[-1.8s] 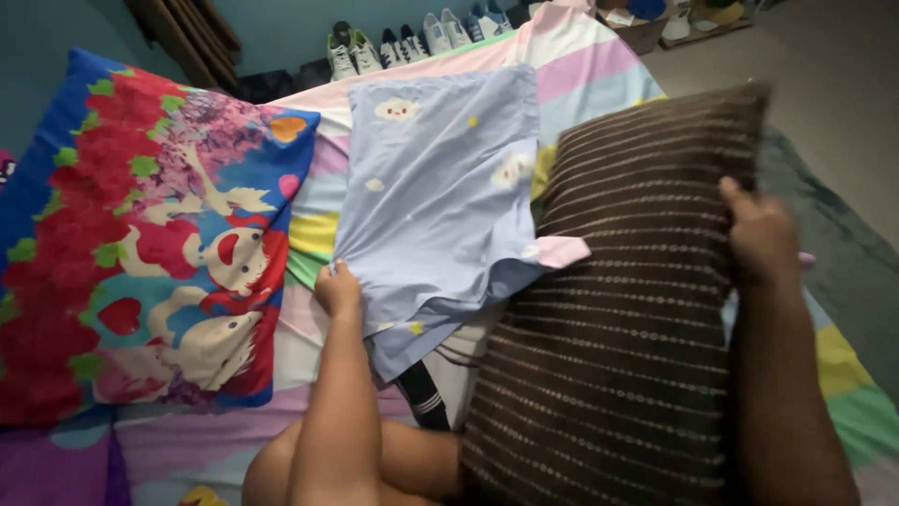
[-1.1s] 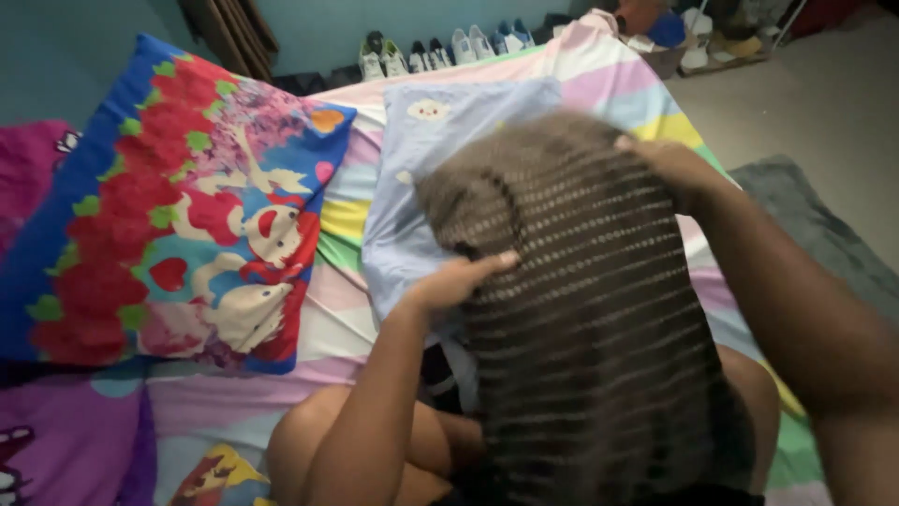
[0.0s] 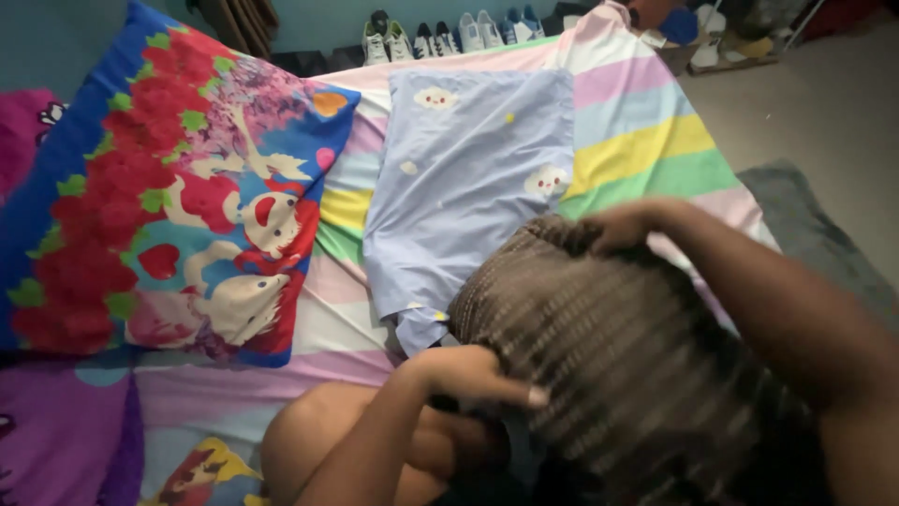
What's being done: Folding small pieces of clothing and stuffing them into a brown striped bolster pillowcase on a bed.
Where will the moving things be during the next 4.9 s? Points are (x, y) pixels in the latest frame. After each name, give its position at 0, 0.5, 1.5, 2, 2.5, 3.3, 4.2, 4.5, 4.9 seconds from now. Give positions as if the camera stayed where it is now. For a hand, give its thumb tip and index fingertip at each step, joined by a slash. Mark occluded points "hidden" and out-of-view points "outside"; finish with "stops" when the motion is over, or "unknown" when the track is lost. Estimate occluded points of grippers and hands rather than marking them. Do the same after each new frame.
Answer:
brown striped pillow: (632, 372) (610, 351) (560, 357) (547, 365) (550, 340) (552, 349) (564, 365) (581, 366) (581, 366)
light blue cloud-print pillowcase: (464, 183) (464, 183) (470, 163) (493, 133) (486, 137) (494, 132) (498, 158) (500, 159) (504, 183)
left hand: (550, 387)/(497, 396) (485, 264)/(462, 263) (440, 278)/(436, 261) (468, 225)/(465, 225) (416, 243)/(428, 224) (407, 249)/(413, 239) (463, 290)/(446, 270) (455, 283)/(447, 282) (476, 343)/(473, 344)
right hand: (592, 250)/(583, 240) (569, 237)/(549, 223) (538, 260)/(530, 265) (479, 300)/(481, 290) (506, 251)/(505, 250) (558, 217)/(561, 220) (563, 220)/(577, 223) (562, 218)/(559, 210) (589, 278)/(586, 282)

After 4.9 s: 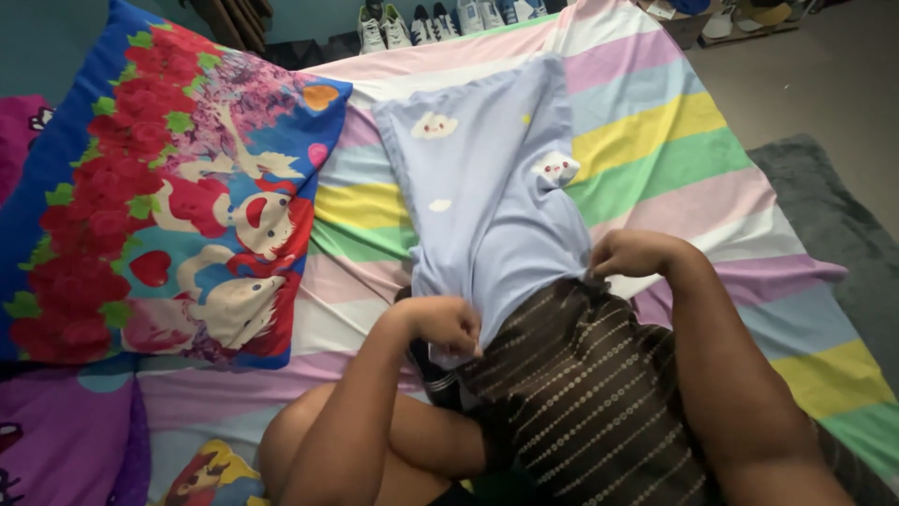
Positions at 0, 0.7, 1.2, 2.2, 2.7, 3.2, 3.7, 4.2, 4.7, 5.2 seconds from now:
brown striped pillow: (590, 394) (562, 335) (530, 355) stops
light blue cloud-print pillowcase: (489, 197) (485, 154) (485, 160) (487, 181) (498, 187) (484, 184) stops
left hand: (475, 350)/(472, 350) (444, 225)/(426, 209) (426, 257)/(429, 245) (454, 281)/(455, 277) (467, 290)/(466, 270) (475, 263)/(462, 235) (472, 249)/(465, 250) (466, 242)/(457, 244) (469, 247)/(460, 248) (476, 256)/(468, 255)
right hand: (591, 279)/(589, 282) (564, 228)/(573, 235) (562, 220)/(581, 202) (553, 230)/(560, 236) (566, 279)/(570, 286) (520, 252)/(524, 244) (514, 254)/(519, 246) (521, 237)/(527, 238) (518, 240)/(522, 238) (516, 243)/(521, 242)

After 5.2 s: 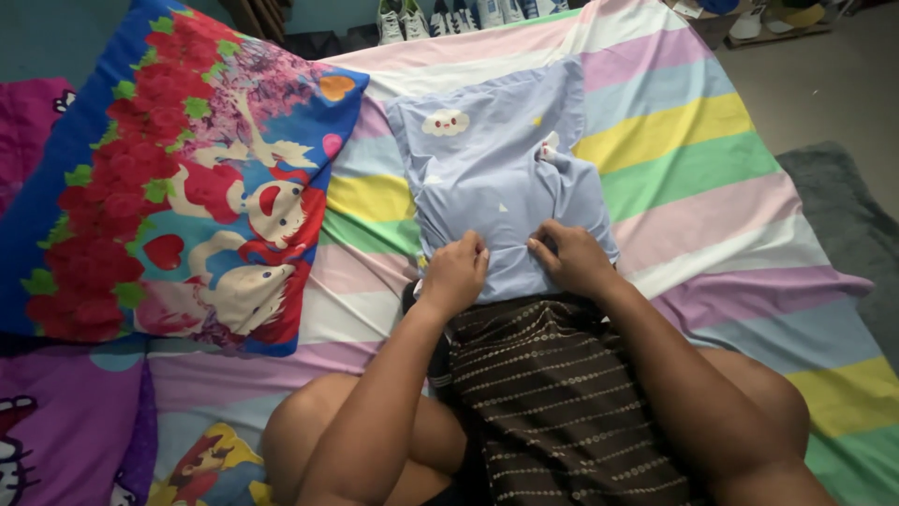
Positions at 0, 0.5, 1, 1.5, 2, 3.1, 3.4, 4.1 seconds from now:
light blue cloud-print pillowcase: (501, 183) (502, 181) (501, 181) (498, 184) (496, 184) (475, 182) stops
left hand: (487, 253)/(478, 252) (490, 251)/(485, 249) (484, 249)/(475, 255) (478, 250)/(462, 265) (460, 235)/(436, 220) (478, 232)/(464, 201) (508, 255)/(504, 239) (502, 248)/(497, 241)
right hand: (528, 242)/(533, 240) (499, 272)/(502, 232) (506, 267)/(506, 256) (506, 267)/(512, 263) (578, 219)/(594, 198) (544, 229)/(555, 205) (550, 224)/(555, 215) (554, 231)/(556, 241)

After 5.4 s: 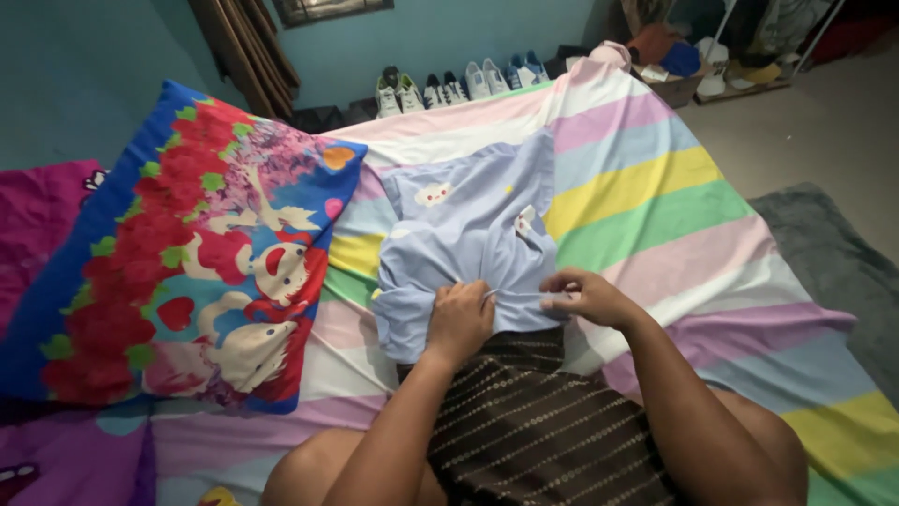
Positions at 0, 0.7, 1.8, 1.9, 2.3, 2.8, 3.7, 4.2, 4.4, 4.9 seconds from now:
light blue cloud-print pillowcase: (471, 239) (470, 245) (469, 248) (470, 247) (461, 245) (452, 242) (457, 242) stops
left hand: (494, 298)/(489, 295) (503, 305)/(491, 305) (509, 310)/(501, 298) (510, 307)/(500, 295) (518, 325)/(492, 281) (488, 302)/(484, 290) (486, 298)/(480, 287) (491, 311)/(490, 300) (494, 310)/(490, 299) (498, 317)/(491, 306)
right hand: (543, 303)/(544, 290) (541, 310)/(548, 311) (551, 279)/(557, 278) (552, 277)/(548, 277) (550, 269)/(546, 256) (539, 281)/(538, 260) (533, 308)/(534, 279) (534, 314)/(532, 314) (526, 319)/(524, 291) (531, 304)/(523, 293)

